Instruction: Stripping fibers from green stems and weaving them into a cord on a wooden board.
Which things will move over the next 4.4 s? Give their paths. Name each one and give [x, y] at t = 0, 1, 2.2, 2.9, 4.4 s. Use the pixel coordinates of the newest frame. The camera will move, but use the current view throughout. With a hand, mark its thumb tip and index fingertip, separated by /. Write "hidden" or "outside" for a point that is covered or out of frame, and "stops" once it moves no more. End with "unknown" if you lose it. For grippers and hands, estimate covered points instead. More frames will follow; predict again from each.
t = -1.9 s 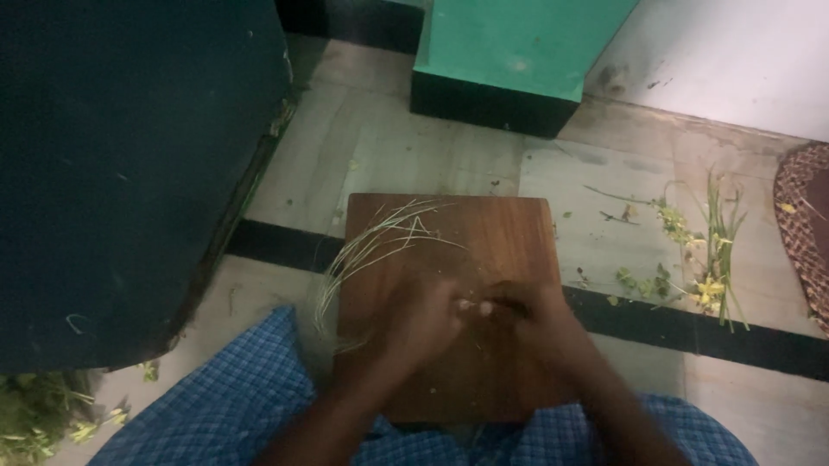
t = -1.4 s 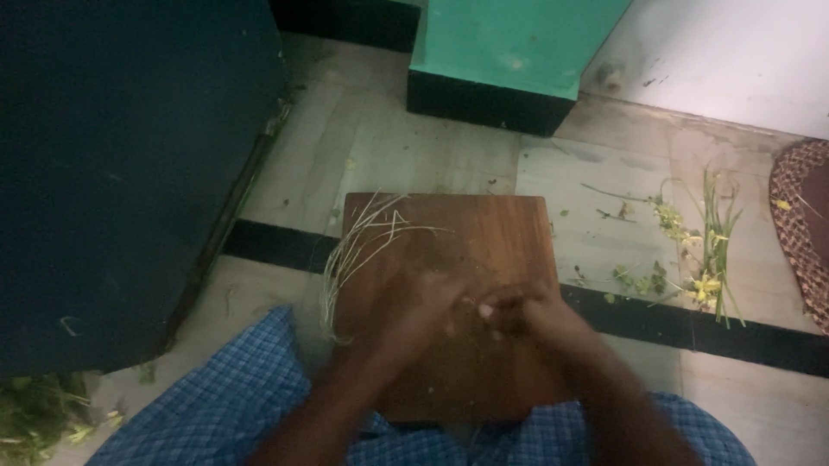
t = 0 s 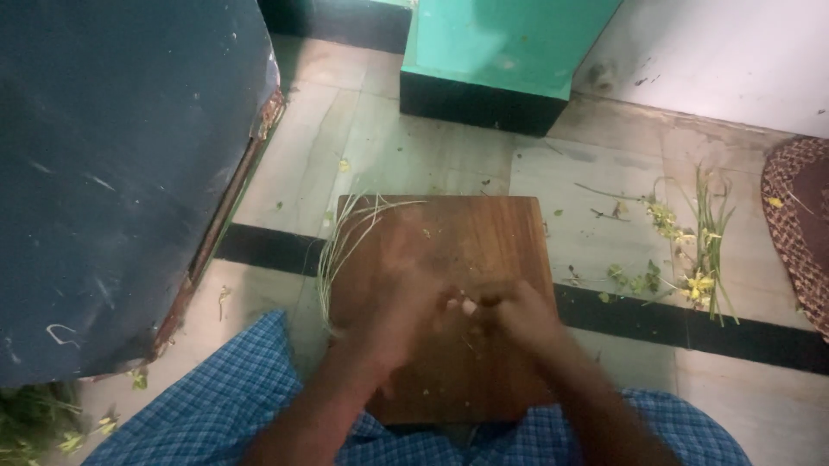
bundle of pale green plant fibers: [330, 330] [335, 340] [343, 345] [343, 349] [366, 375]
left hand: [447, 308]/[445, 312] [440, 305]/[437, 307] [444, 316]/[441, 307] [433, 307]/[432, 300] [442, 300]/[440, 279]
right hand: [473, 306]/[468, 314] [468, 324]/[457, 306] [478, 305]/[474, 311] [477, 306]/[473, 307] [471, 315]/[456, 300]

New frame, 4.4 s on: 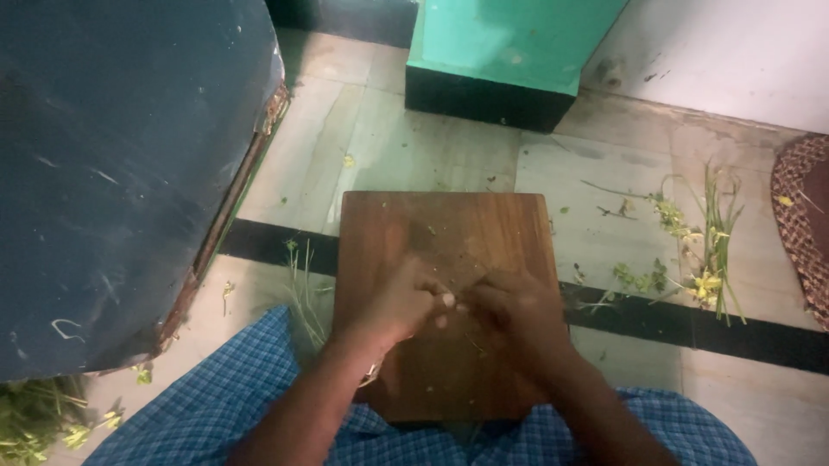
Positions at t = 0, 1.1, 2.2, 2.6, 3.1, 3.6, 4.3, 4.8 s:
bundle of pale green plant fibers: [370, 373] [454, 302] [465, 298] [448, 300] [465, 293] [458, 296] [460, 299] [476, 302]
left hand: [448, 298]/[445, 277] [444, 299]/[449, 305] [447, 306]/[452, 302] [438, 301]/[450, 308] [445, 276]/[437, 242] [448, 295]/[447, 302] [458, 303]/[460, 308] [447, 325]/[456, 301]
right hand: [476, 314]/[461, 298] [465, 309]/[464, 293] [478, 302]/[478, 312] [463, 320]/[453, 296] [480, 304]/[471, 310] [478, 303]/[469, 290] [478, 311]/[464, 299] [491, 299]/[489, 309]

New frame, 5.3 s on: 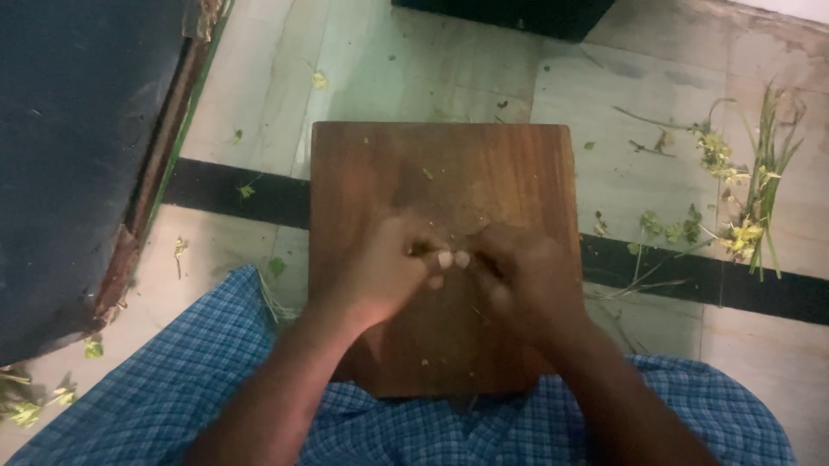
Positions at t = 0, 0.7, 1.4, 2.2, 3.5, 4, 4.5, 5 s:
left hand: [449, 257]/[452, 262] [439, 273]/[445, 258] [438, 258]/[443, 250] [438, 247]/[439, 245] [447, 256]/[441, 251] [447, 250]/[449, 261] [439, 248]/[440, 255] [441, 247]/[445, 245]
right hand: [471, 262]/[459, 252] [477, 269]/[464, 258] [486, 256]/[475, 250] [488, 252]/[490, 270] [476, 261]/[472, 265] [460, 263]/[457, 249] [460, 263]/[458, 240] [476, 248]/[479, 256]

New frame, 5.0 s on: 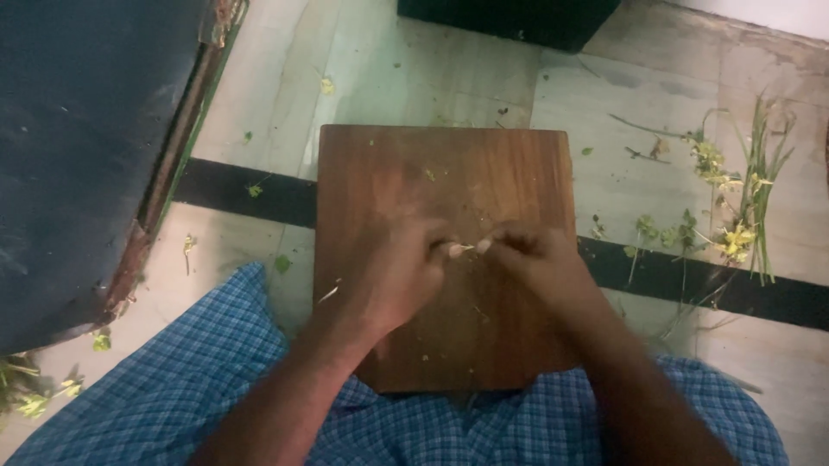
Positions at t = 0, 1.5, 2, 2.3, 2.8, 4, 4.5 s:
left hand: [448, 249]/[451, 248] [444, 259]/[453, 257] [442, 255]/[439, 243] [440, 248]/[449, 264] [449, 258]/[453, 263] [458, 265]/[450, 259] [445, 250]/[435, 256]
right hand: [482, 251]/[484, 259] [475, 262]/[474, 251] [493, 256]/[487, 265] [469, 264]/[466, 244] [486, 256]/[481, 261] [484, 262]/[479, 274] [488, 253]/[480, 248]

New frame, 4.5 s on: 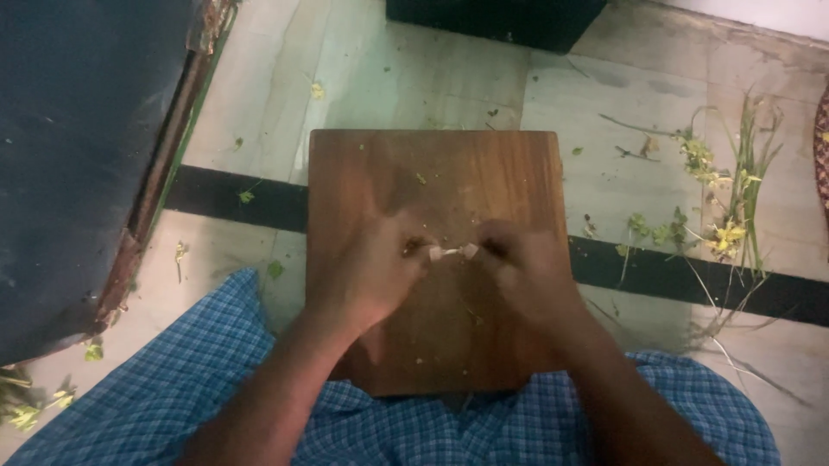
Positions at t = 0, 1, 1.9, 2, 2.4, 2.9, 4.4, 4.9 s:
bundle of pale green plant fibers: [452, 251] [449, 247] [451, 252] [459, 251] [470, 235] [495, 289] [473, 223] [335, 201]
left hand: [439, 253]/[429, 259] [424, 251]/[432, 257] [440, 250]/[435, 257] [446, 253]/[441, 254] [446, 257]/[445, 252] [485, 240]/[517, 267] [291, 200]/[282, 205] [489, 234]/[473, 197]
right hand: [481, 256]/[474, 251] [465, 255]/[466, 236] [468, 256]/[469, 248] [470, 250]/[471, 250] [504, 222]/[499, 238] [554, 203]/[528, 213] [755, 187]/[736, 184] [509, 203]/[496, 225]

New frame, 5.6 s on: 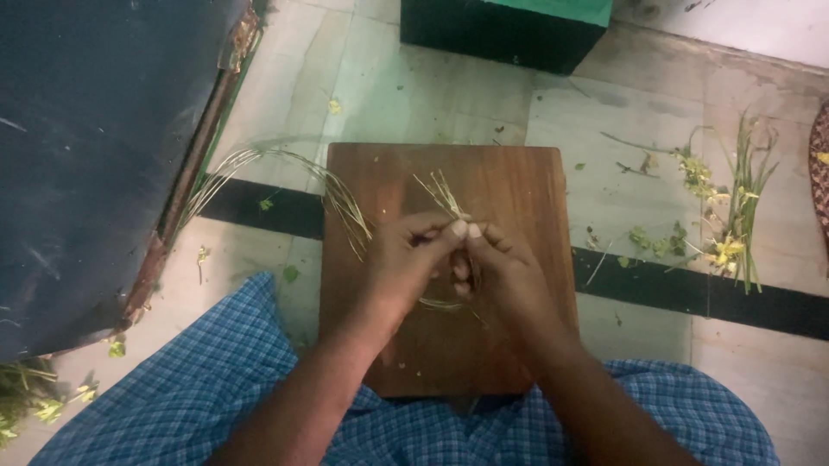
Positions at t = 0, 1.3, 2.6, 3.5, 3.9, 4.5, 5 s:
bundle of pale green plant fibers: [352, 220] [337, 231] stops
left hand: [458, 228]/[467, 230] [461, 248]/[461, 248] [455, 238]/[457, 253] [462, 238]/[463, 246] [456, 236]/[461, 246] [463, 240]/[462, 249] [459, 247]/[463, 256]
right hand: [472, 228]/[455, 241] [489, 222]/[483, 227] [476, 227]/[469, 238] [475, 230]/[466, 238] [476, 230]/[467, 237] [474, 233]/[468, 242] [481, 230]/[475, 238]

